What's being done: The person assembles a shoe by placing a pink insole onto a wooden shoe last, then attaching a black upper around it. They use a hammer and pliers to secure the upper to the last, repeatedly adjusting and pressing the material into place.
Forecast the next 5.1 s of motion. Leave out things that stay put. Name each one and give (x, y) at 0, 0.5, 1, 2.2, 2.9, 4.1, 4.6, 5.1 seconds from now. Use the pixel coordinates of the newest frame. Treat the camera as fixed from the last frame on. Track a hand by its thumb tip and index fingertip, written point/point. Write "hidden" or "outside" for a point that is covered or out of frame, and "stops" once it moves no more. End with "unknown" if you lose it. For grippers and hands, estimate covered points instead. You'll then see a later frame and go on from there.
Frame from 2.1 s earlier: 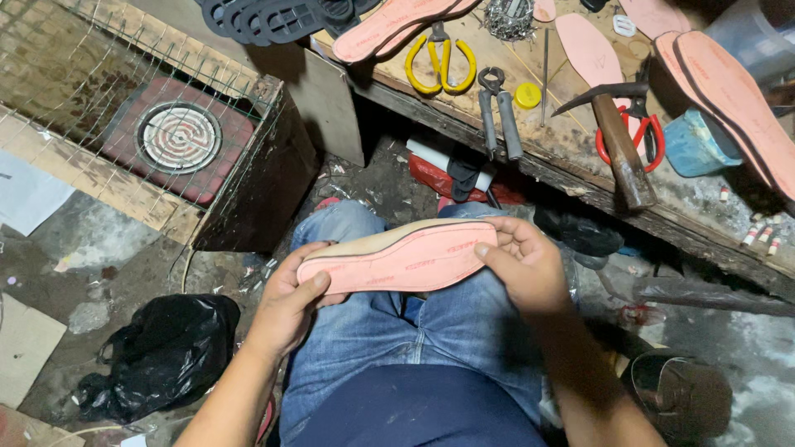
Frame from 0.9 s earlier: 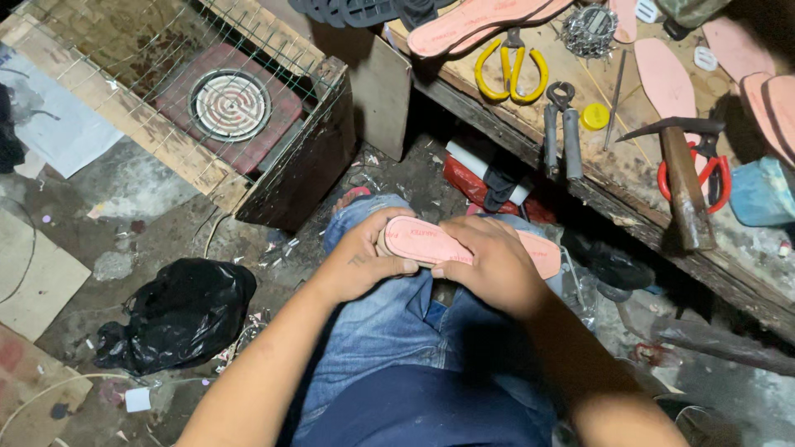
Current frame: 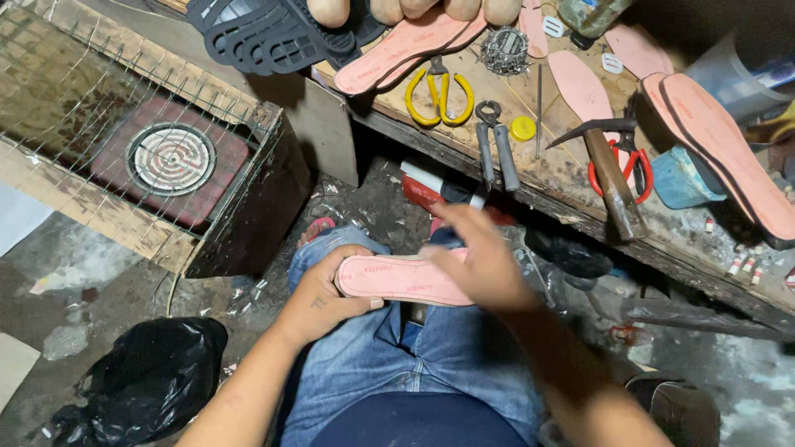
wooden shoe last with pink insole: (422, 278) (427, 277) (427, 277) (424, 280) (444, 281) (440, 283) (439, 284) (425, 280)
grey-handled pincers: (494, 142) (521, 123) (541, 120) (534, 122) stops
right hand: (432, 253)/(444, 210) (542, 143)/(553, 137) (593, 109)/(602, 105) (413, 244)/(407, 232) (365, 289)/(361, 282) (345, 296)/(345, 292) (345, 296)/(343, 290) (593, 188)/(628, 170)

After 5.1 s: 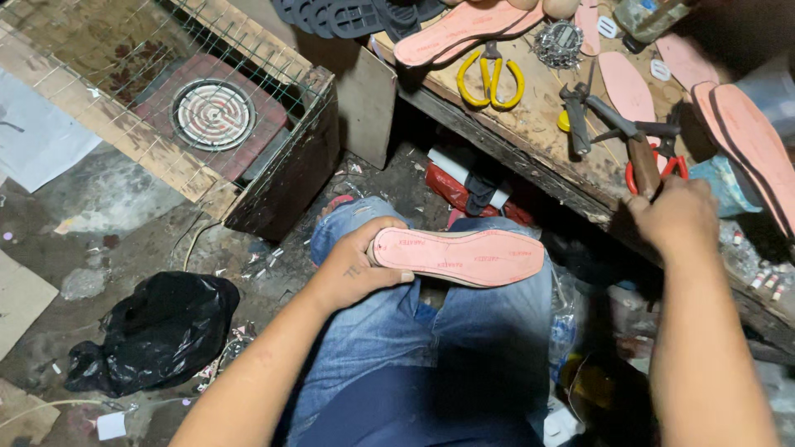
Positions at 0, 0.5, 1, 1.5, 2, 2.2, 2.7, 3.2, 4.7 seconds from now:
wooden shoe last with pink insole: (457, 256) (457, 255) (459, 255) (460, 253) (458, 251) (459, 250) (473, 252) (455, 245) (458, 248)
hammer with wooden handle: (648, 176) (671, 183) (665, 214) (462, 290) (455, 284) (445, 277) (382, 218) (444, 255) (436, 251)
left hand: (407, 279)/(409, 235) (409, 278)/(408, 233) (410, 277)/(410, 233) (409, 272)/(410, 226) (409, 271)/(411, 222) (409, 270)/(410, 223) (402, 271)/(405, 227) (407, 265)/(406, 222) (404, 268)/(405, 215)
right hand: (626, 190)/(664, 176) (658, 206)/(696, 187) (652, 260)/(661, 230) (454, 315)/(469, 281) (446, 306)/(457, 275) (435, 299)/(446, 262) (377, 238)/(388, 215) (428, 276)/(439, 235) (455, 291)/(456, 234)

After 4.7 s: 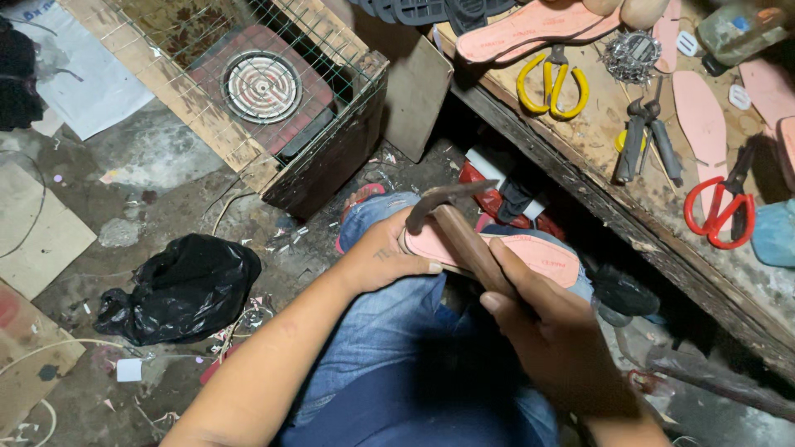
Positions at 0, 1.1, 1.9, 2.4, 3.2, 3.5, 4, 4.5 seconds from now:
wooden shoe last with pink insole: (494, 257) (493, 253) (511, 230) (443, 212) (453, 294) (456, 306) (453, 309) (449, 265)
hammer with wooden handle: (478, 261) (477, 258) (544, 404) (533, 405) (517, 406) stops
left hand: (436, 269)/(443, 215) (436, 271)/(443, 220) (521, 244)/(527, 188) (423, 159)/(467, 178) (467, 314)/(505, 224) (469, 319)/(502, 240) (462, 323)/(501, 247) (493, 305)/(518, 240)
right hand: (489, 303)/(499, 245) (488, 299)/(498, 242) (535, 415)/(537, 404) (504, 363)/(508, 316) (461, 415)/(470, 303) (460, 410)/(463, 302) (468, 405)/(467, 296) (502, 335)/(505, 271)

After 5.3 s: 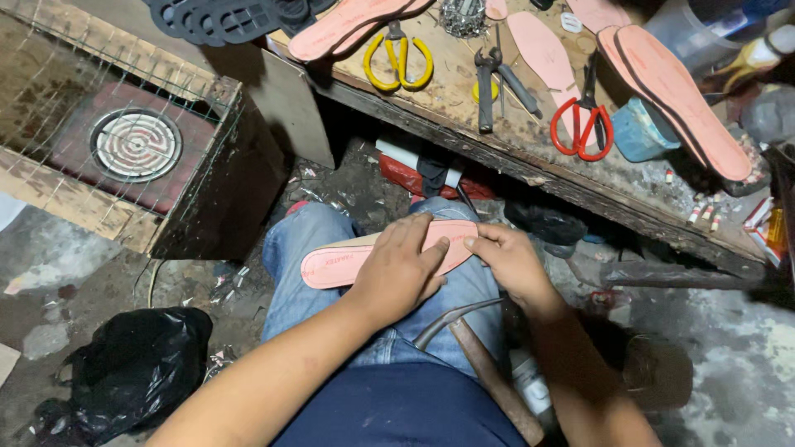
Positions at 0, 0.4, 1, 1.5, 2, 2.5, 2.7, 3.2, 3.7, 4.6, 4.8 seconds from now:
left hand: (441, 283)/(446, 238) (446, 270)/(452, 236) (447, 275)/(452, 235) (441, 273)/(449, 234) (442, 274)/(450, 235) (443, 273)/(451, 235) (442, 270)/(448, 234) (442, 265)/(445, 234) (442, 265)/(444, 234) (450, 265)/(447, 242) (454, 266)/(447, 248)
right hand: (468, 241)/(458, 230) (474, 244)/(465, 231) (468, 104)/(469, 95) (449, 61)/(452, 61) (443, 62)/(450, 62) (456, 46)/(476, 32) (447, 43)/(465, 27) (452, 37)/(458, 9) (447, 30)/(447, 23) (482, 236)/(474, 227) (474, 248)/(471, 238)

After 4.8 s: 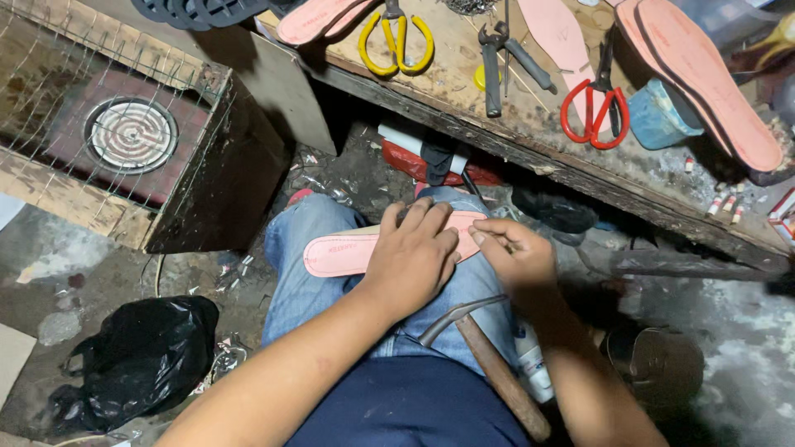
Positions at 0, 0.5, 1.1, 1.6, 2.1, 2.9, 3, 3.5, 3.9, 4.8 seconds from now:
hammer with wooden handle: (497, 369) (497, 369) (497, 369) (515, 347) (528, 303) (514, 296) (514, 295) (509, 296) (525, 300) (562, 183)
left hand: (456, 260)/(449, 241) (454, 256)/(455, 237) (461, 240)/(455, 238) (462, 241)/(453, 241) (460, 241)/(452, 242) (457, 271)/(452, 236) (458, 270)/(452, 238) (457, 268)/(451, 238) (457, 268)/(447, 234) (443, 266)/(460, 197)
right hand: (479, 239)/(475, 229) (475, 239)/(472, 232) (478, 270)/(477, 239) (505, 367)/(508, 354) (501, 310)/(530, 272) (498, 305)/(519, 275) (499, 304)/(518, 277) (498, 310)/(519, 285) (503, 318)/(523, 292) (547, 213)/(581, 177)

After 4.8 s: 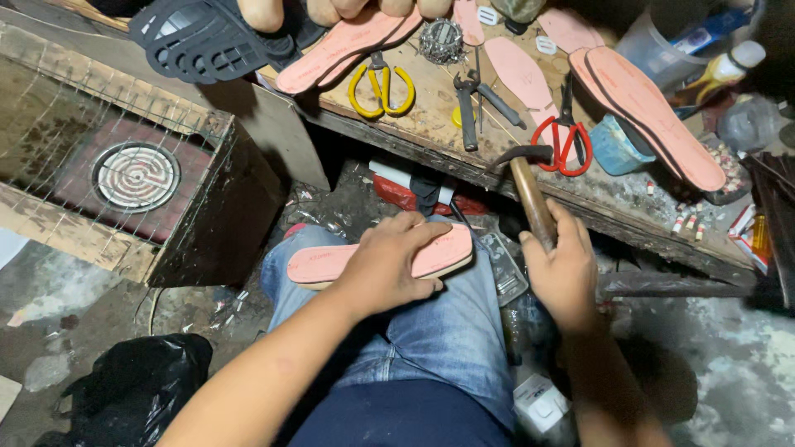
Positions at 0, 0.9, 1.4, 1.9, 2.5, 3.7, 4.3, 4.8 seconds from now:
wooden shoe last with pink insole: (380, 260) (299, 275) (306, 293) (305, 302) (326, 291) (110, 258) (104, 269) (114, 208)
hammer with wooden handle: (537, 209) (553, 164) stops
left hand: (432, 289)/(444, 224) (294, 245)/(310, 210) (258, 238)/(294, 200) (259, 225)/(283, 206) (257, 239)/(271, 193) (192, 302)/(170, 290) (122, 279)/(130, 270) (126, 229)/(140, 221)
right hand: (527, 237)/(554, 203) (482, 210)/(493, 183) (361, 384)/(340, 314) (363, 393)/(334, 341) (380, 372)/(356, 315) (359, 316)/(346, 257) (428, 268)/(429, 249) (439, 270)/(440, 253)

